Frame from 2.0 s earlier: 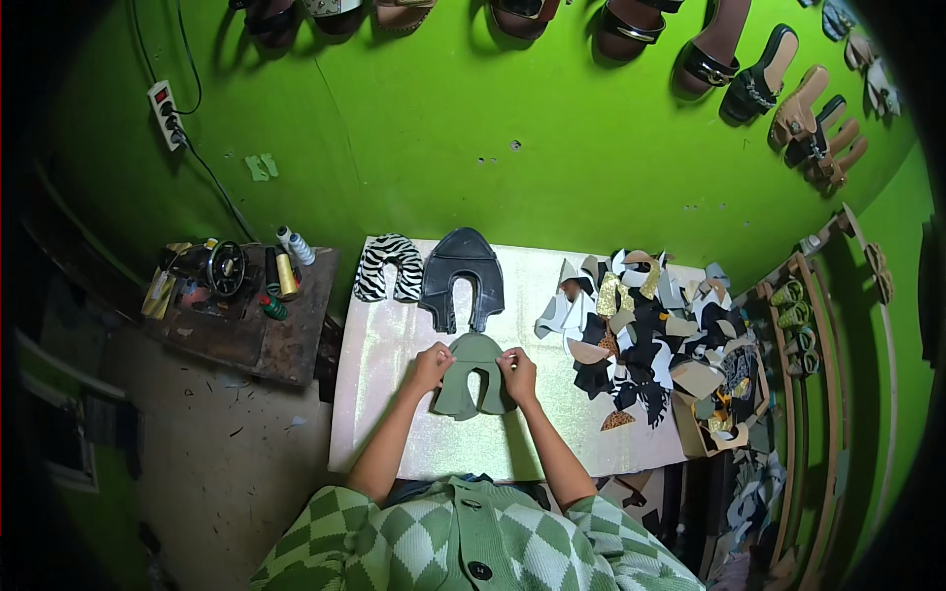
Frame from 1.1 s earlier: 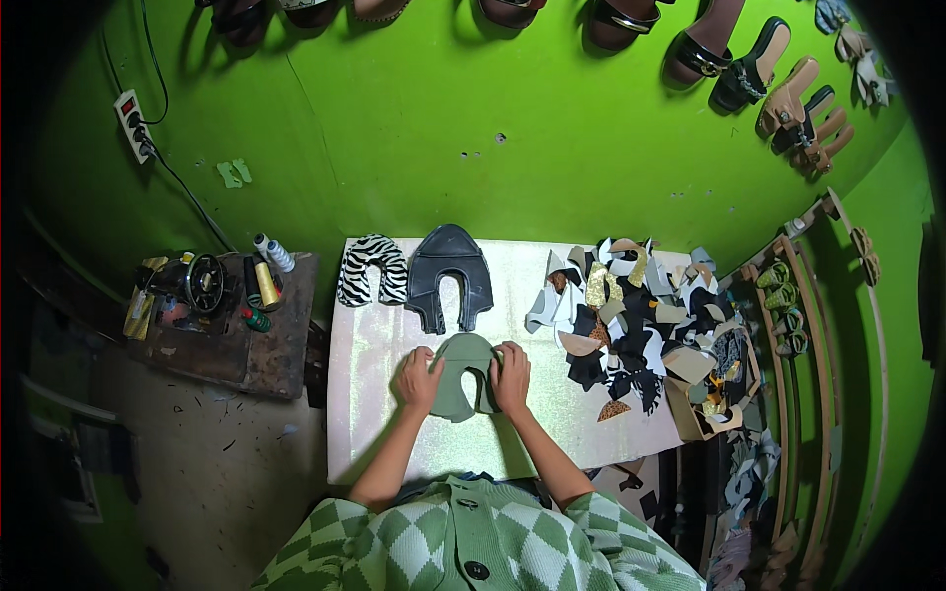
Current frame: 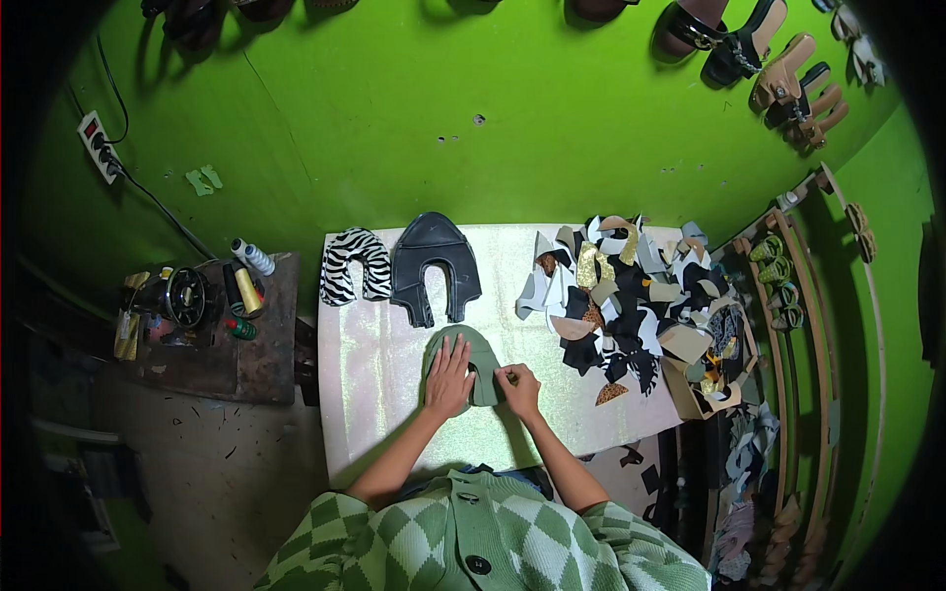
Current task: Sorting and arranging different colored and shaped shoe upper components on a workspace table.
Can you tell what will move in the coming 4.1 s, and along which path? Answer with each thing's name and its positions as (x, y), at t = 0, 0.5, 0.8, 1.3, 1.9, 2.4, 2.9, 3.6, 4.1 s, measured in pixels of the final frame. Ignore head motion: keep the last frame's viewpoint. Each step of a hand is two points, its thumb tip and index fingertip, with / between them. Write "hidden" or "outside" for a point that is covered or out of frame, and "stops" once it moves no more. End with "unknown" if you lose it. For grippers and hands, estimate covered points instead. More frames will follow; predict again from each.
green U-shaped upper piece: hidden hidden hidden hidden hidden hidden (636, 283) (640, 332) (588, 406)
left hand: (472, 374)/(466, 341) (471, 372)/(464, 340) (463, 379)/(453, 347) (462, 382)/(452, 350) (476, 364)/(469, 337) (547, 350)/(544, 330) (603, 305)/(591, 292) (617, 326)/(612, 319) (557, 414)/(549, 409)
right hand: (497, 372)/(500, 373) (498, 380)/(505, 370) (476, 374)/(474, 344) unknown

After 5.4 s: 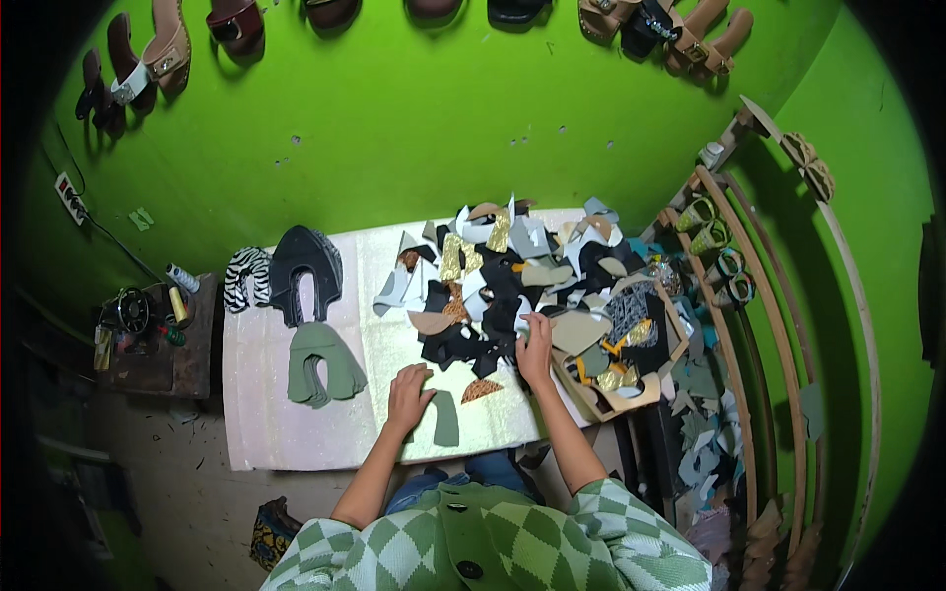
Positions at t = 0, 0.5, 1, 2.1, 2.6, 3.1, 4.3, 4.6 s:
green toe cap piece: hidden hidden (545, 265) (425, 365) (421, 387) stops
beige curved upper piece: (545, 275) (532, 282) (479, 294) stops
left hand: (433, 395)/(429, 373) (477, 336)/(469, 311) (474, 345)/(467, 321) (415, 364)/(409, 353) (407, 391)/(398, 385) (407, 391)/(397, 387) (424, 425)/(416, 398) (425, 419)/(419, 393)
right hand: (523, 339)/(522, 319) (519, 312)/(528, 279) (537, 277)/(543, 265) (439, 377)/(436, 364) (439, 394)/(451, 390) (440, 397)/(452, 393) (452, 417)/(445, 397) (467, 403)/(454, 384)

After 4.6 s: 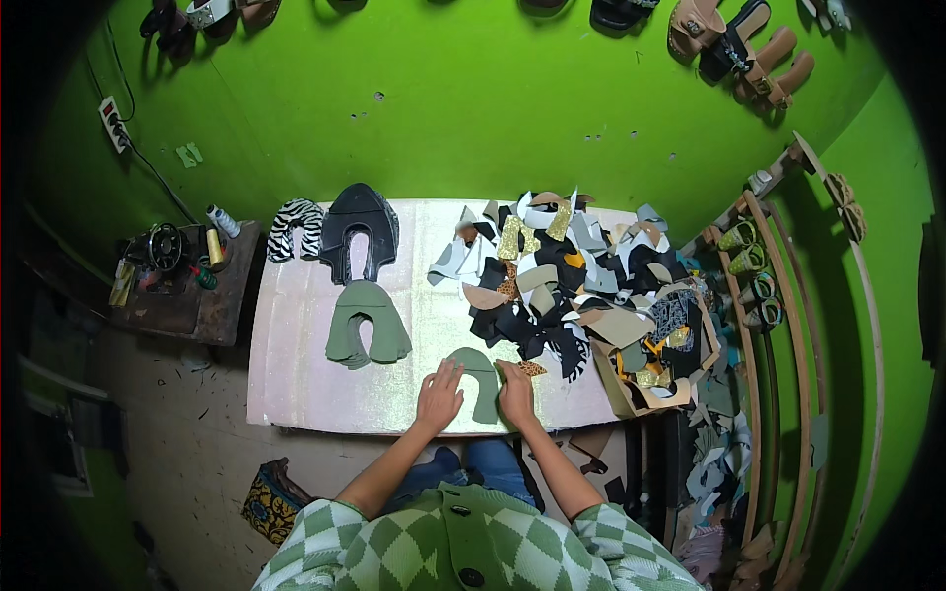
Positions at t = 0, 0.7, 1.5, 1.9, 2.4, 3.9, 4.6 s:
green U-shaped upper piece: (471, 374) (469, 372) (464, 372) (466, 369) (465, 371) (366, 311) (361, 312)
green toe cap piece: (469, 358) (467, 358) (466, 359) (466, 356) (466, 359) (366, 295) (361, 293)
left hand: (462, 394)/(460, 366) (454, 375)/(458, 370) (447, 369)/(463, 348) (450, 368)/(436, 358) (446, 369)/(434, 368) (349, 310)/(345, 311) (354, 314)/(354, 304)
right hand: (506, 382)/(497, 362) (485, 371)/(477, 363) (483, 373)/(474, 353) (478, 371)/(487, 353) (481, 373)/(493, 375) (395, 306)/(400, 307) (380, 316)/(379, 295)

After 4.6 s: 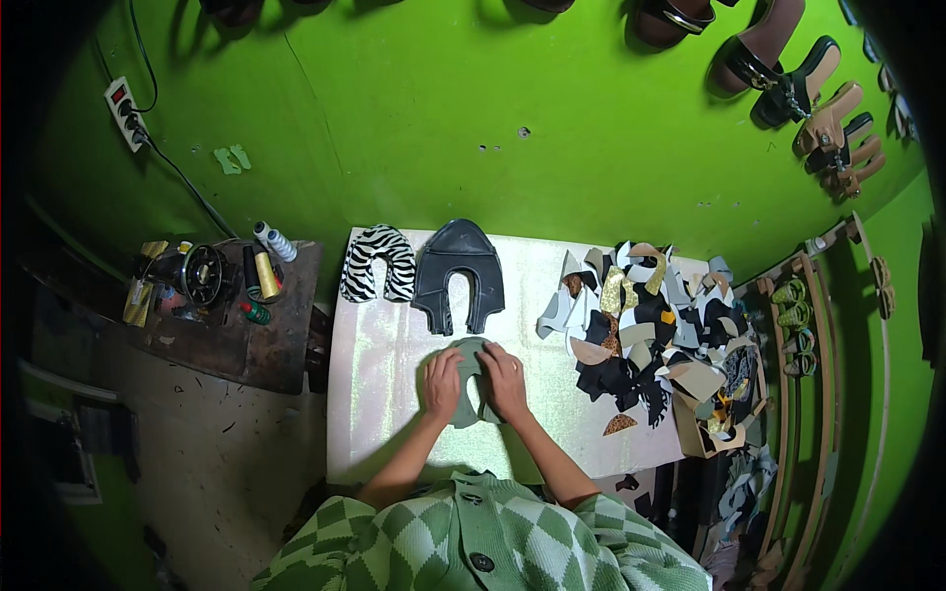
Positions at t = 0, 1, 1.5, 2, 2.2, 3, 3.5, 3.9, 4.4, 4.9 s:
green U-shaped upper piece: hidden hidden hidden (652, 363) (655, 384) (658, 422) (646, 430) (616, 430) (624, 439) (624, 439)

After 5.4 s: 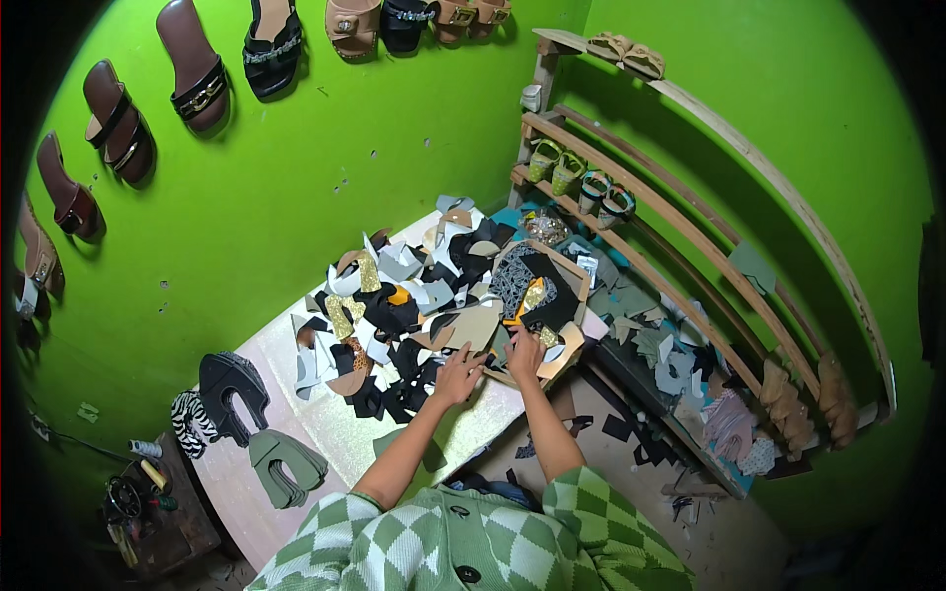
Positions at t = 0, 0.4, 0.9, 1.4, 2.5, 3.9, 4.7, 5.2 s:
green toe cap piece: (503, 343) (503, 354) (500, 352) (501, 345) (421, 365) (400, 425) stops
left hand: (480, 371)/(484, 356) (487, 361)/(487, 337) (485, 342)/(482, 336) (489, 336)/(486, 333) (406, 371)/(403, 365) (388, 436)/(379, 437) stops
right hand: (506, 345)/(512, 332) (517, 353)/(519, 348) (518, 349)/(514, 345) (512, 347)/(512, 339) (434, 378)/(436, 366) (418, 423)/(424, 419) (420, 426)/(426, 421) (417, 437)/(391, 435)

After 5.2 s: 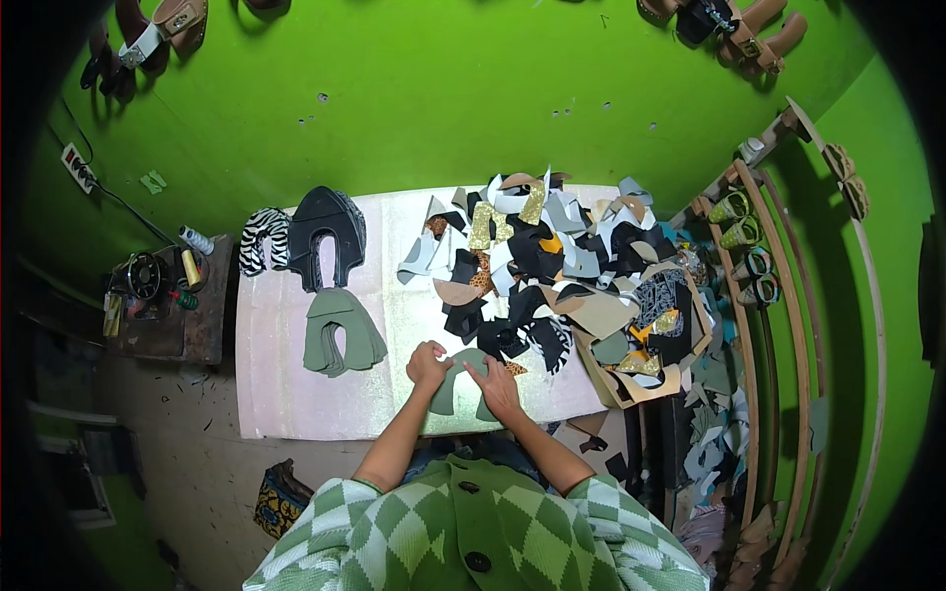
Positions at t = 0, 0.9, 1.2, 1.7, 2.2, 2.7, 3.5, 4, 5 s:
green U-shaped upper piece: (464, 371) (468, 369) (474, 370) (444, 362) (340, 317) stops
green toe cap piece: (469, 358) (469, 357) (475, 358) (445, 349) (336, 300) stops
left hand: (453, 363)/(442, 355) (441, 353)/(436, 350) (455, 360)/(445, 356) (419, 359)/(418, 357) (321, 313)/(319, 316) (317, 318)/(315, 312) (349, 340)/(340, 311) (345, 330)/(341, 305) (528, 335)/(525, 327)
right hand: (485, 377)/(464, 361) (510, 380)/(499, 368) (502, 371)/(505, 367) (471, 355)/(473, 354) (366, 308)/(372, 308) (366, 316)/(370, 304) (358, 339)/(353, 311) (416, 315)/(407, 307) (610, 334)/(616, 318)

